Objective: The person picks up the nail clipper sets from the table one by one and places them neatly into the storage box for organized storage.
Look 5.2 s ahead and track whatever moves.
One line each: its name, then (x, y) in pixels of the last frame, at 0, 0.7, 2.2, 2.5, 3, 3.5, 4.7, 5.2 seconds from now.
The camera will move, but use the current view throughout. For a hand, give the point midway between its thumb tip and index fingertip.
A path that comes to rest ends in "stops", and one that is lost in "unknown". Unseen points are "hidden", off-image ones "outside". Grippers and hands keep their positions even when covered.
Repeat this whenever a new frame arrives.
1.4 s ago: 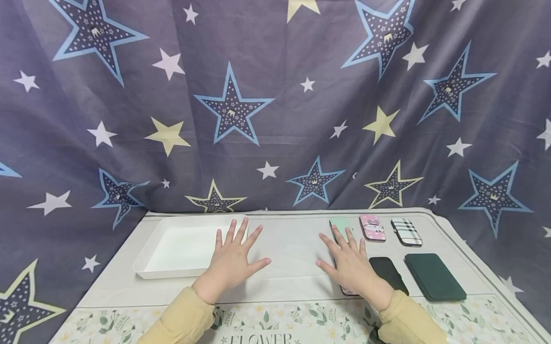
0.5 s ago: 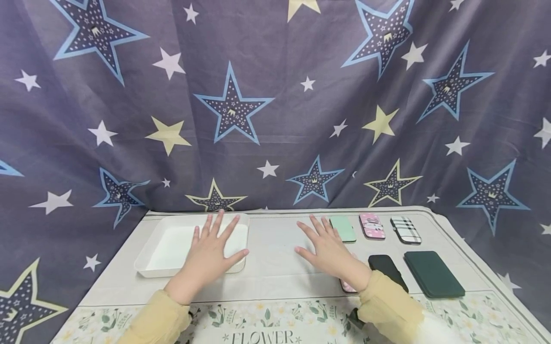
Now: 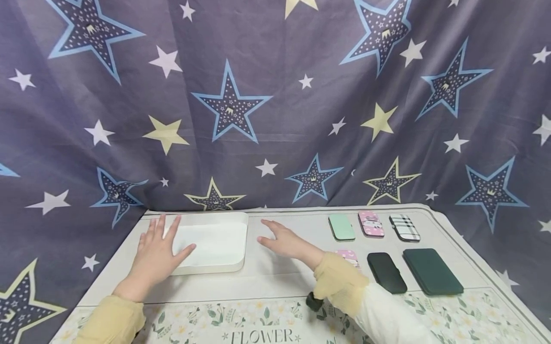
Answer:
white plastic tray: (193, 244) (195, 244) (202, 248) (206, 249) (213, 255) (226, 258) (261, 261) (271, 264)
left hand: (178, 228) (144, 230) (141, 241) (145, 243) (152, 249) (164, 251) (200, 255) (210, 259)
right hand: (251, 227) (237, 229) (244, 234) (248, 236) (255, 239) (268, 243) (301, 249) (311, 252)

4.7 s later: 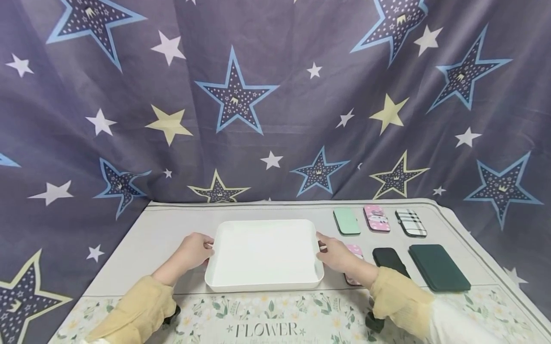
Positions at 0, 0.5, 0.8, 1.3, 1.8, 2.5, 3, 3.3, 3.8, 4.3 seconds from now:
white plastic tray: (265, 254) (275, 258) (280, 260) stops
left hand: (204, 247) (214, 251) (217, 253) (219, 258) (221, 250) (217, 249) stops
right hand: (306, 242) (316, 246) (320, 248) (321, 249) (337, 238) (344, 249) stops

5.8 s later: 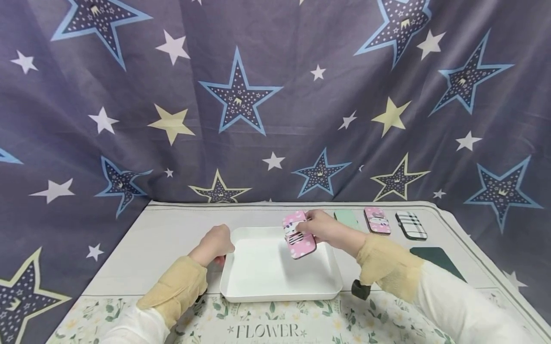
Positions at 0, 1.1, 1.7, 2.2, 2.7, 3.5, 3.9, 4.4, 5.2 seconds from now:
pink polka-dot cartoon case: (299, 235) (253, 257) (244, 255) (243, 254) (245, 257) stops
right hand: (288, 225) (244, 250) (236, 250) (237, 250) (240, 250) (246, 255) (258, 234) (298, 194) (325, 197)

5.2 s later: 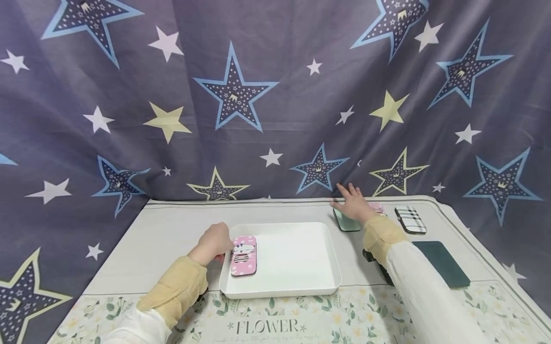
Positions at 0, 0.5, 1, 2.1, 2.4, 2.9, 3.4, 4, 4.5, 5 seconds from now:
mint green case: (346, 220) (346, 220) (345, 219) (345, 218) (343, 216) (342, 216) (343, 205) (324, 202) (301, 213) (282, 234)
right hand: (324, 193) (327, 203) (329, 205) (332, 203) (333, 204) (334, 204) (332, 194) (314, 185) (292, 196) (272, 218)

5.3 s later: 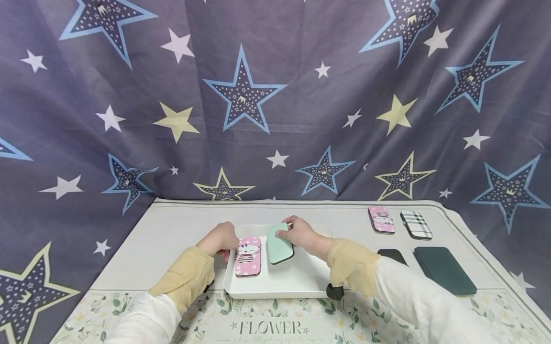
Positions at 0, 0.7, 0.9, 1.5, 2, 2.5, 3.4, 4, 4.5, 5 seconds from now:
mint green case: (279, 244) (274, 252) stops
right hand: (270, 227) (264, 237) (264, 237) (267, 240) (267, 242) (269, 240) (291, 203) (356, 215) (378, 248) (377, 257)

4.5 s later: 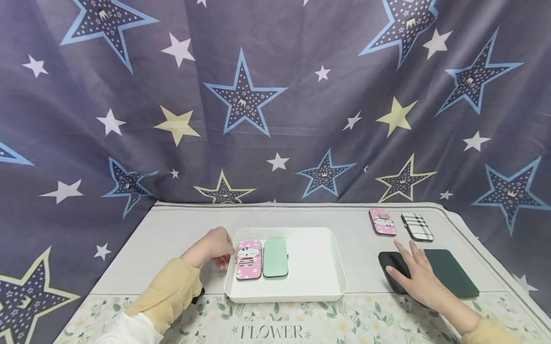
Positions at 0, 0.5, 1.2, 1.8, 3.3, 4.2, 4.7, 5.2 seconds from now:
black case: (398, 272) (398, 272) (399, 274) (399, 274) (399, 275) (394, 254) (362, 242) (323, 241)
right hand: (380, 251) (379, 260) (382, 262) (385, 260) (385, 265) (376, 243) (350, 229) (320, 232)

